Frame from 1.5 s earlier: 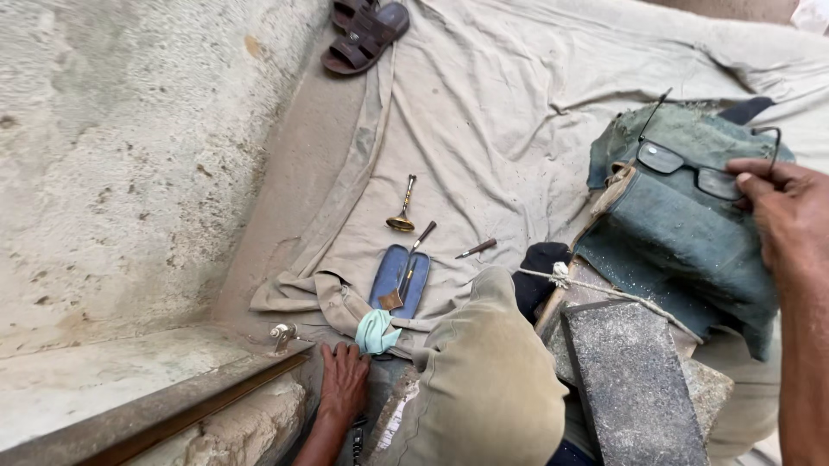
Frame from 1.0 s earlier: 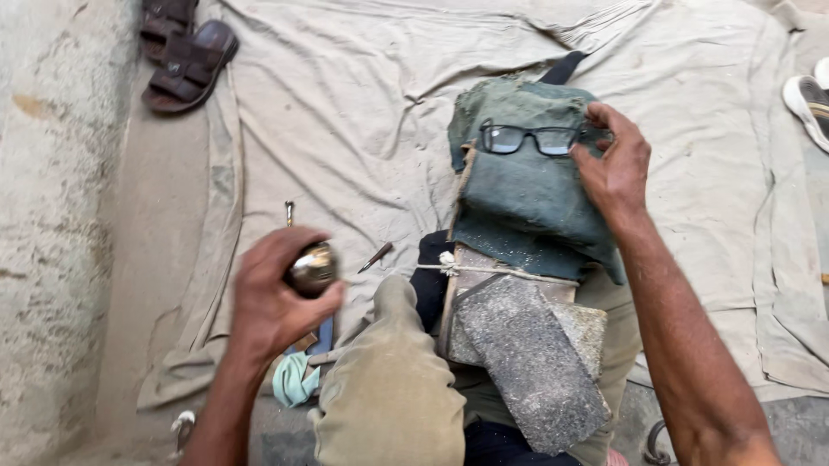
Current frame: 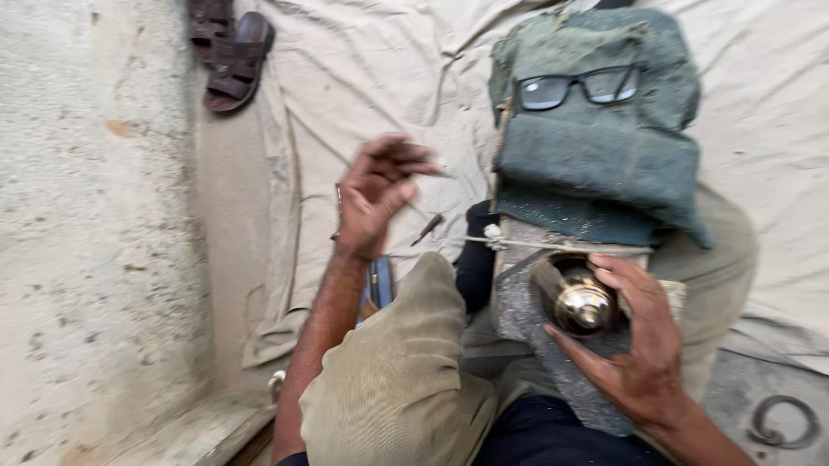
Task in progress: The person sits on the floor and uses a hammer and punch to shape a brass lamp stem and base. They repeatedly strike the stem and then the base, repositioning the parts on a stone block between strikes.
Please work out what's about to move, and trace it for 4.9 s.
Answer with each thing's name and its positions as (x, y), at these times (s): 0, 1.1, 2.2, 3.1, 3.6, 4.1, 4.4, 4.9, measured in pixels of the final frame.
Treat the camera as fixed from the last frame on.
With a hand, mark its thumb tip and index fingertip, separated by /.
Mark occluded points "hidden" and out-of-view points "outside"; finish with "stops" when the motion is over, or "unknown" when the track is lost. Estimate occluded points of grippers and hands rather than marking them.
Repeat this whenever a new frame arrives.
brass goblet cup: (579, 299) (568, 314) (584, 293) (581, 280) (567, 292) (551, 301) (555, 318) (572, 318)
brass stem with flared base: hidden (342, 358) (719, 327) (661, 347) (710, 321) (733, 316) (778, 320) (768, 319)
left hand: (420, 187)/(408, 134) (385, 374)/(397, 331) (589, 339)/(583, 256) (601, 320)/(584, 240) (605, 302)/(603, 253) (561, 336)/(571, 265) (565, 353)/(586, 280) (579, 366)/(600, 283)
right hand: (551, 330)/(602, 267) (655, 406)/(687, 361) (618, 301)/(616, 284) (585, 304)/(601, 289) (615, 298)/(622, 287) (649, 313)/(659, 285) (679, 313)/(698, 299) (694, 311)/(702, 300)

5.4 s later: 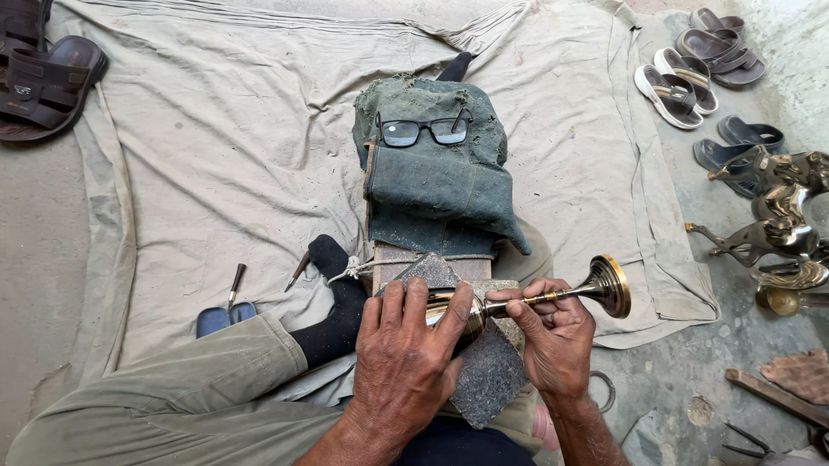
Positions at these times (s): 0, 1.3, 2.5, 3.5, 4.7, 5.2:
brass goblet cup: (447, 315) (460, 310) (452, 352) (425, 350) (427, 346) (444, 371)
brass stem with flared base: (567, 294) (582, 283) (575, 367) (534, 406) (523, 409) (546, 424)
left hand: (454, 362)/(465, 282) (481, 348)/(483, 275) (450, 383)/(482, 324) (425, 362)/(457, 342) (436, 358)/(459, 336) (442, 373)/(474, 360)
right hand: (516, 306)/(527, 294) (526, 303)/(529, 283) (572, 402)/(591, 353) outside/(556, 398) (536, 449)/(525, 391) (583, 427)/(555, 429)

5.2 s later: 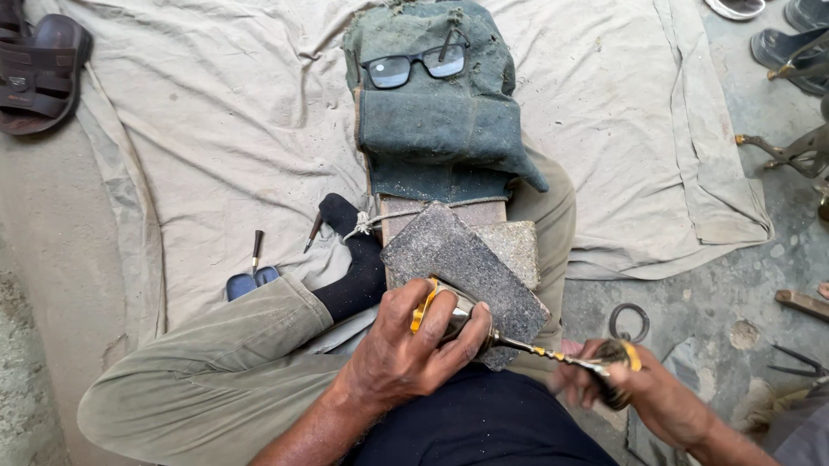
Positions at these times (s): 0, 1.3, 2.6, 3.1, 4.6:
brass goblet cup: (453, 320) (477, 313) (494, 303) (490, 310) (494, 311)
brass stem with flared base: (570, 361) (607, 363) (622, 352) (615, 337) (620, 274)
left hand: (453, 321)/(484, 307) (481, 340)/(503, 296) (492, 313)/(518, 289) (506, 334)/(513, 287) (518, 333)/(505, 275)
right hand: (609, 363)/(580, 366) (643, 420)/(648, 332) (670, 397)/(657, 323) (671, 369)/(649, 316) (682, 291)/(681, 245)

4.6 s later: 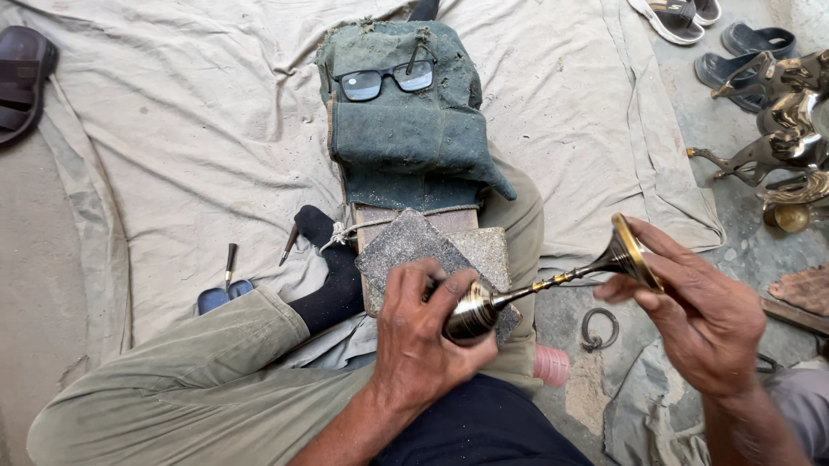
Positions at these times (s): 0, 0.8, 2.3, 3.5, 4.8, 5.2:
brass goblet cup: (464, 312) (452, 373) (221, 233) stops
brass stem with flared base: (579, 273) (484, 265) (461, 219) (397, 207) (374, 226) (380, 217)
knotted white rope: (395, 219) (395, 219) (386, 222) (408, 203) stops
left hand: (487, 333)/(474, 277) (471, 428)/(445, 320) (356, 246)/(349, 224) (368, 195)/(365, 185) (381, 201)/(340, 188) (391, 185)/(353, 188)
right hand: (634, 286)/(632, 244) (492, 259)/(504, 228) (474, 248)/(487, 187) (389, 264)/(378, 244) (462, 184)/(429, 123) (439, 273)/(432, 236)

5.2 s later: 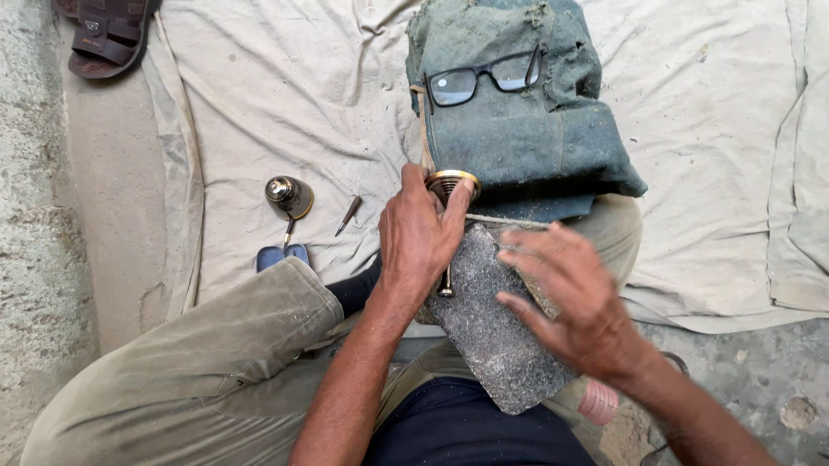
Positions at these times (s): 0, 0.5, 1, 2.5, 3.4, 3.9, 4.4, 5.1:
black-framed eyeglasses: (483, 79) (483, 79) (483, 79) (483, 79) (483, 79) (490, 80) (498, 224) (338, 240)
brown metal punch: (348, 215) (348, 215) (348, 215) (354, 218) hidden hidden (321, 280) hidden
dark gray speckled stone slab: (499, 320) (499, 320) (492, 302) (508, 302) stops
left hand: (468, 184)/(426, 178) (461, 182)/(411, 142) (466, 179)/(418, 144) (350, 214)/(350, 212) (328, 362)/(283, 339) (450, 117)/(455, 94) (414, 246)/(419, 231) (325, 242)/(328, 237)
right hand: (502, 299)/(504, 257) (458, 370)/(505, 282) (497, 371)/(473, 288) (612, 287)/(614, 274) (793, 461)/outside (540, 73)/(534, 64) (633, 192)/(641, 170) (590, 296)/(609, 275)

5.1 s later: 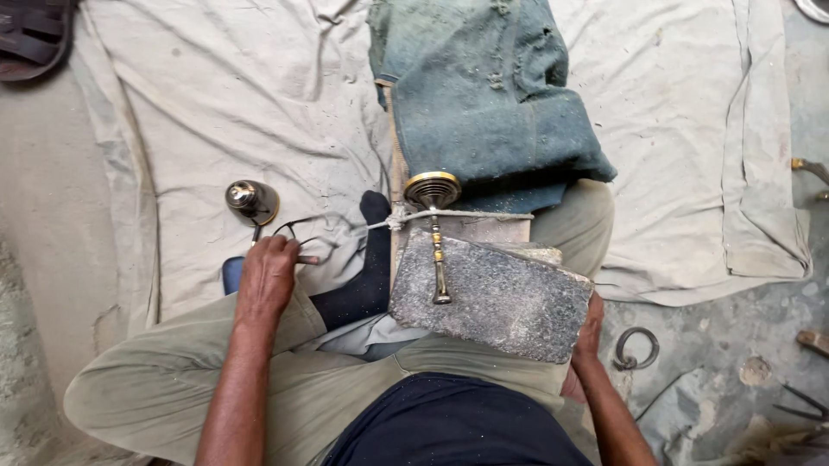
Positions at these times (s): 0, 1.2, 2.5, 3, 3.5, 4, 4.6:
black-framed eyeglasses: (308, 243) (253, 234) stops
brown metal punch: hidden (455, 174) (456, 169) (434, 171) (437, 174) (444, 163) (465, 177)
dark wooden mallet: hidden (679, 120) (669, 108) (635, 107) (583, 138) (650, 87) (607, 178)
left hand: (295, 247)/(297, 242) (456, 196)/(452, 158) (458, 205)/(448, 155) (451, 194)/(431, 153) (455, 193)/(430, 151) (458, 192)/(436, 144) (464, 200)/(460, 149)
right hand: (565, 281)/(581, 259) (623, 206)/(629, 175) (648, 168)/(641, 144) (663, 159)/(656, 121) (651, 158)/(645, 133) (661, 136)/(658, 91) (644, 239)/(664, 214)

